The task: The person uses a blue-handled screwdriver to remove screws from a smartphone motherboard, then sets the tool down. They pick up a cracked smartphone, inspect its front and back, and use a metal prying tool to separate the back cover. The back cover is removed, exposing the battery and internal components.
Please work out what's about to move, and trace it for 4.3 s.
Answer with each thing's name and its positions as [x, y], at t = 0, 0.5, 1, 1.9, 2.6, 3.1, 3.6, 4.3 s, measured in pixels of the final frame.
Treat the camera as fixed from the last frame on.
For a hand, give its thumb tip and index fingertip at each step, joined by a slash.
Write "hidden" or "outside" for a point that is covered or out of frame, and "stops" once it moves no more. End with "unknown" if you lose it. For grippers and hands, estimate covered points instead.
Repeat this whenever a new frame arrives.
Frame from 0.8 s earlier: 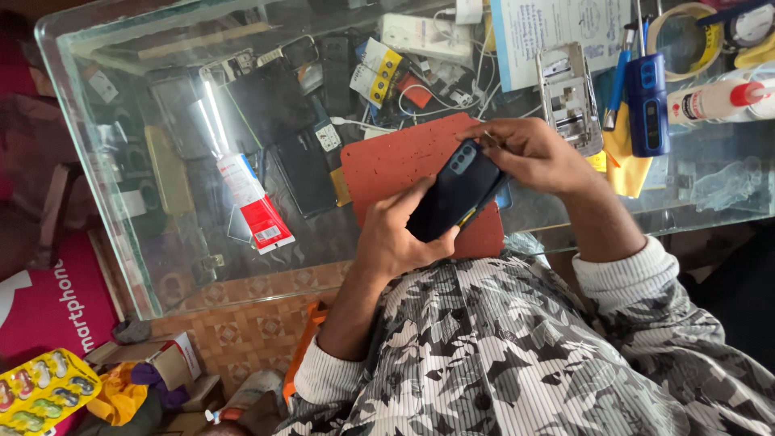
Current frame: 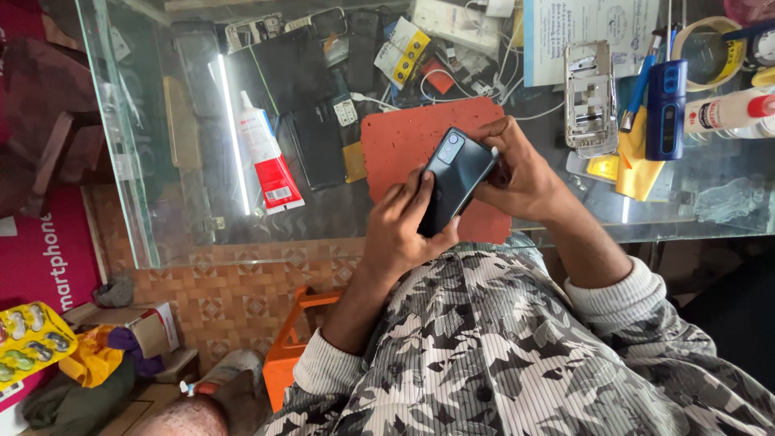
smartphone body with yellow-edged battery: [458, 185] [463, 219] [465, 228] [460, 204] [439, 179] stops
dark phone back cover: [453, 182] [460, 216] [461, 225] [417, 188] [304, 136] [310, 155] stops
red and white glue tube: [269, 159] [269, 159] [269, 159] [269, 159] [248, 150] [248, 160] stops
left hand: [452, 219]/[427, 174] [448, 256]/[437, 206] [445, 266]/[440, 208] [398, 191]/[389, 207] [313, 147]/[298, 130] [417, 210]/[413, 194] [409, 206]/[378, 159] [420, 209]/[391, 162]
right hand: [466, 188]/[475, 138] [482, 220]/[466, 163] [487, 211]/[471, 171] [480, 160]/[470, 165] [431, 121]/[428, 113] [502, 99]/[519, 73] [441, 207]/[443, 141] [714, 118]/[715, 107]

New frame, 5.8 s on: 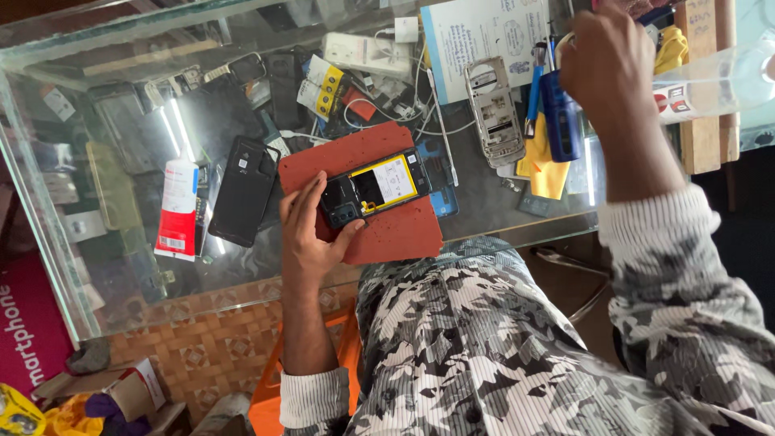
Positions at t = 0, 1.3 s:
smartphone body with yellow-edged battery: [374, 188] [318, 191]
left hand: [362, 222]/[322, 178] [294, 231]/[260, 184]
right hand: [574, 51]/[574, 41] [351, 243]/[349, 228]

